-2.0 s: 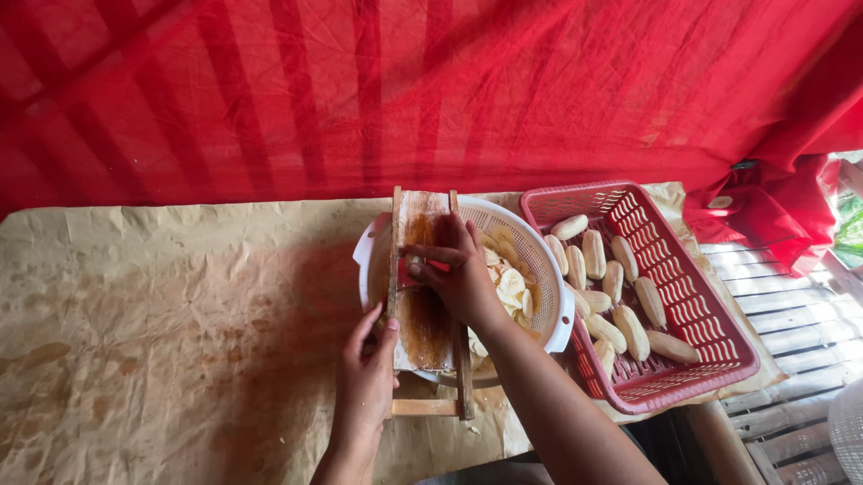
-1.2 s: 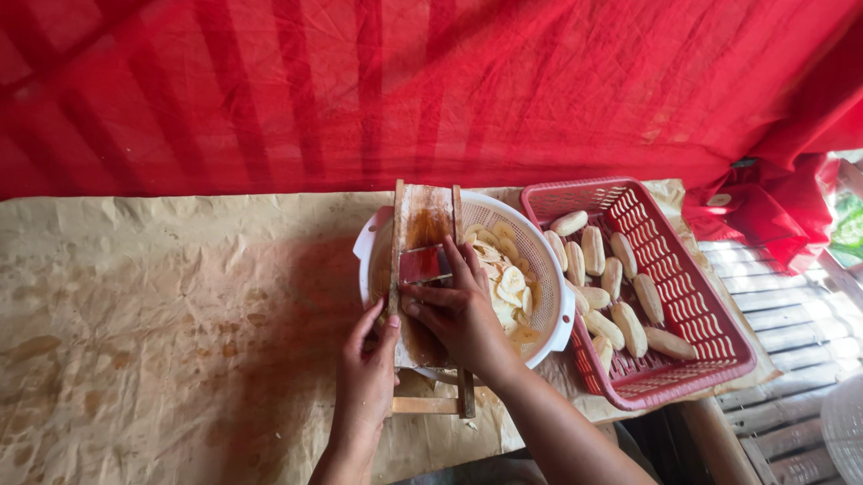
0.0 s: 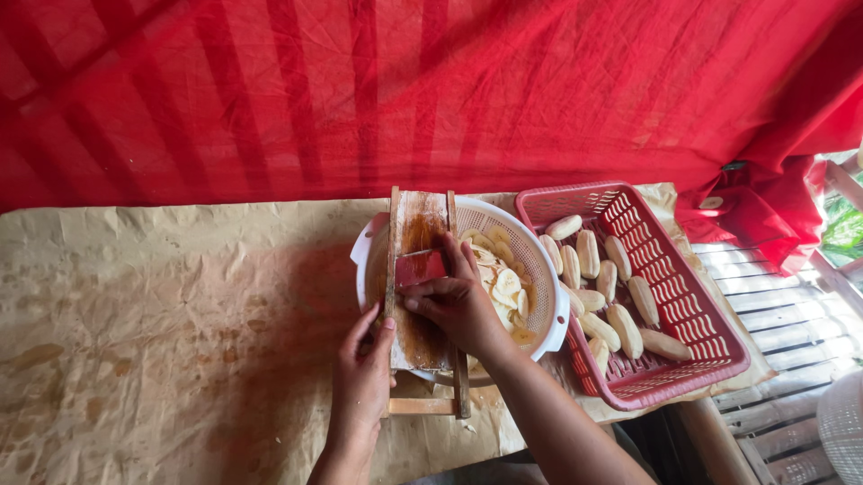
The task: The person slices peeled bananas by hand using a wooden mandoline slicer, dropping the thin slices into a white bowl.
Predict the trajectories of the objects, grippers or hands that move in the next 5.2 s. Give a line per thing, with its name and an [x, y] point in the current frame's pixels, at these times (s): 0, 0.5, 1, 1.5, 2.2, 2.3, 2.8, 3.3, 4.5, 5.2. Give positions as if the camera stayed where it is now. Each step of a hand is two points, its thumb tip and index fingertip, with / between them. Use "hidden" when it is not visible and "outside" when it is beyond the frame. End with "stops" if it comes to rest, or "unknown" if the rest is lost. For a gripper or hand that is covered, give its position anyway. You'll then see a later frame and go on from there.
wooden mandoline slicer: [425, 300] [425, 302] [427, 303] [425, 302] [408, 299] [408, 302] [405, 294] [409, 301] [416, 300] [416, 304]
small banana stub: [413, 303] [411, 286] [411, 278] hidden hidden hidden hidden hidden hidden hidden
peeled banana: [587, 253] [587, 253] [587, 253] [587, 253] [599, 238] [616, 221] [394, 297] [398, 323] [395, 275] [412, 207]
left hand: [391, 323]/[386, 306] [391, 324]/[385, 307] [391, 325]/[386, 309] [387, 334]/[383, 316] [370, 324]/[367, 311] [368, 325]/[366, 311] [365, 326]/[364, 306] [369, 326]/[368, 306] [378, 334]/[376, 312] [380, 334]/[377, 317]
right hand: [408, 306]/[408, 291] [407, 291]/[409, 278] [408, 282]/[408, 269] [455, 176]/[457, 174] [589, 245]/[595, 227] [594, 234]/[589, 220] [390, 329]/[396, 269] [393, 343]/[406, 289] [403, 301]/[395, 243] [404, 236]/[415, 182]

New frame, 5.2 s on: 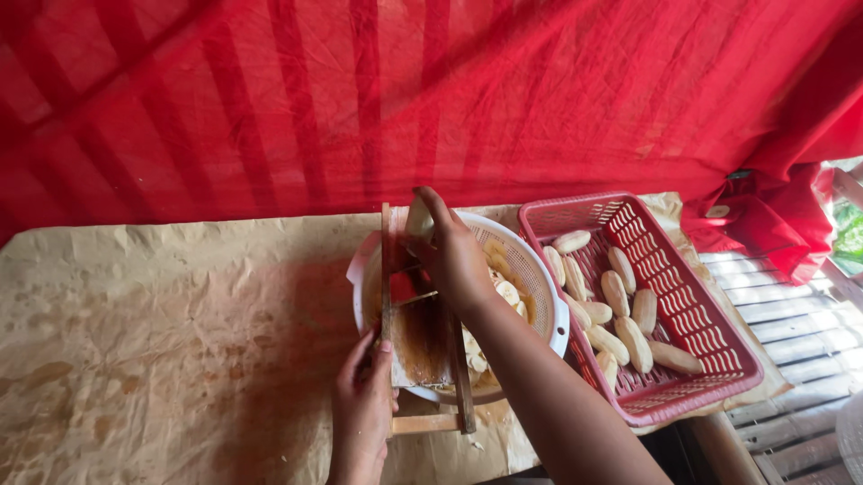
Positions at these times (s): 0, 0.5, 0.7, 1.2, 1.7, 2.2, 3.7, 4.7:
peeled banana: [419, 221] [423, 224] [420, 269] [423, 277] [422, 251] [411, 239] [423, 270] [432, 265]
right hand: [410, 247]/[421, 194] [412, 249]/[423, 197] [409, 298]/[419, 240] [412, 304]/[423, 244] [409, 277]/[422, 219] [395, 260]/[409, 203] [413, 299]/[417, 239] [406, 289]/[430, 230]

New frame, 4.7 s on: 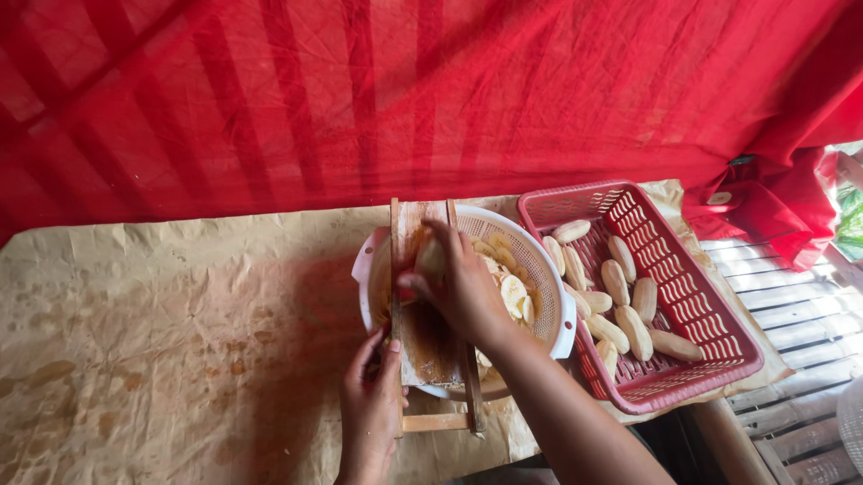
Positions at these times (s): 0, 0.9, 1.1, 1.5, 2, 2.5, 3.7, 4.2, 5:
peeled banana: [430, 257] [424, 240] [431, 358] [419, 242] [415, 240] [413, 257] [416, 247] [419, 290] [441, 273]
right hand: [406, 282]/[428, 223] [413, 256]/[426, 217] [430, 377]/[441, 328] [416, 247]/[424, 214] [408, 256]/[416, 225] [412, 274]/[414, 239] [414, 272]/[416, 231] [425, 313]/[417, 271] [448, 284]/[447, 243]

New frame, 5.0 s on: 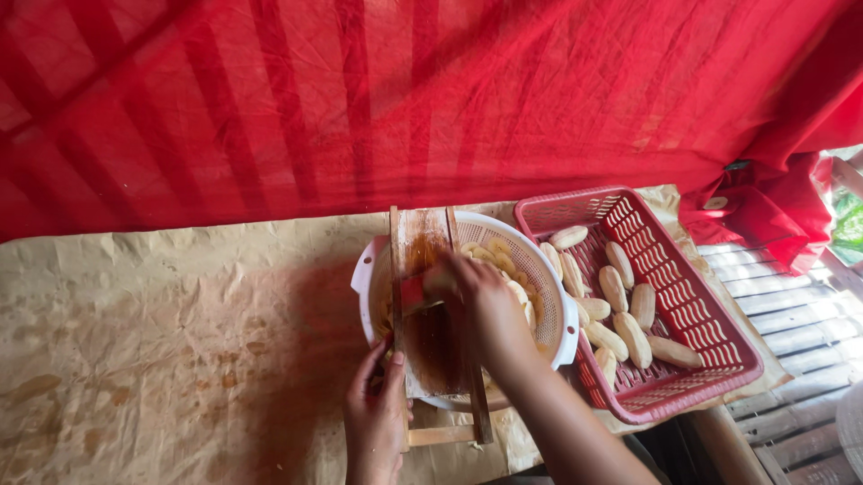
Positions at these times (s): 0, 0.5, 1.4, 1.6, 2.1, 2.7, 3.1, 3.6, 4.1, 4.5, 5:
peeled banana: [438, 282] [445, 255] [441, 314] [440, 255] [438, 243] [436, 254] [440, 286] [428, 320] [428, 348] [438, 325] [446, 287]
right hand: [445, 293]/[444, 252] [447, 265]/[446, 228] [448, 335]/[448, 292] [439, 271]/[443, 236] [435, 257]/[443, 223] [434, 263]/[440, 235] [440, 301]/[449, 272] [437, 347]/[433, 304] [427, 376]/[434, 330] [444, 337]/[448, 307] [448, 302]/[453, 270]

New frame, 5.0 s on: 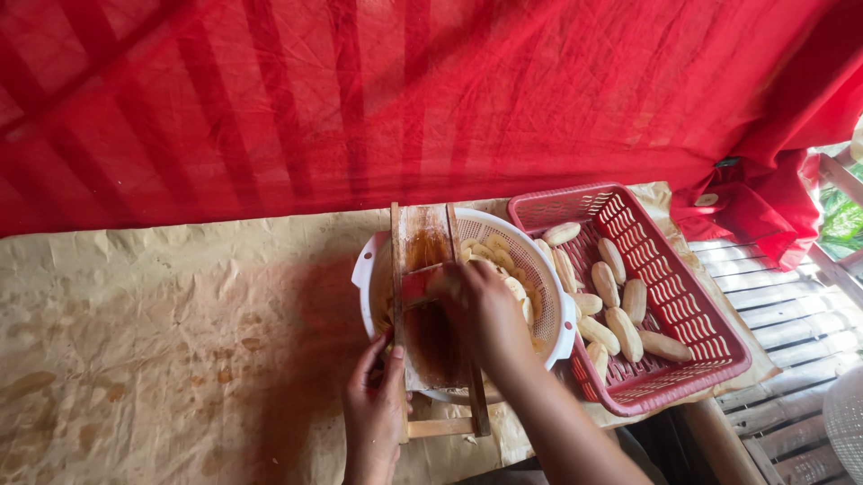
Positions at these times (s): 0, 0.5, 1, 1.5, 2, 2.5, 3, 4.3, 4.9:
wooden mandoline slicer: [434, 317] [433, 315] [432, 319] [435, 317] [434, 315] [433, 311] [433, 315] [433, 316] [391, 297]
peeled banana: [440, 284] [436, 257] [421, 241] [419, 245] [439, 273] [419, 281] [431, 326] [437, 243] [419, 209]
left hand: [400, 353]/[396, 335] [398, 350]/[396, 334] [399, 352]/[397, 334] [403, 354]/[399, 337] [402, 353]/[397, 339] [398, 350]/[396, 335] [403, 349]/[398, 331] [403, 347]/[400, 331] [353, 327]/[352, 308]
right hand: [442, 299]/[446, 267] [434, 266]/[440, 238] [418, 254]/[422, 225] [416, 259]/[419, 229] [446, 277]/[442, 256] [423, 295]/[421, 274] [443, 349]/[440, 312] [438, 250]/[436, 227] [462, 268]/[448, 255]

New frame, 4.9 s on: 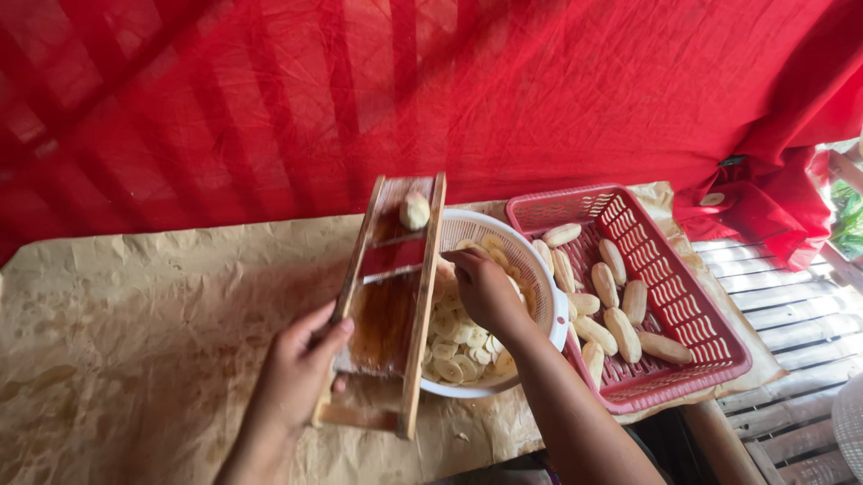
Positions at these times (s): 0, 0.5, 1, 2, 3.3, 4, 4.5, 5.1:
wooden mandoline slicer: [387, 296] [389, 273] [394, 290] [466, 310] [470, 314] stops
white plastic colander bowl: [460, 303] [460, 303] [459, 307] [418, 322] stops
peeled banana: [414, 210] [410, 182] [407, 203] [481, 239] [474, 245] [474, 284] [471, 326] [470, 316]
left hand: [349, 325]/[349, 306] [346, 302]/[353, 286] [361, 326]/[366, 315] [443, 332]/[431, 305] stops
right hand: [459, 268]/[446, 255] [472, 303]/[458, 296] [547, 315]/[554, 282] [481, 248]/[484, 219] [475, 249]/[471, 232] [476, 293]/[475, 275] [473, 336]/[469, 315] [475, 329]/[473, 297]

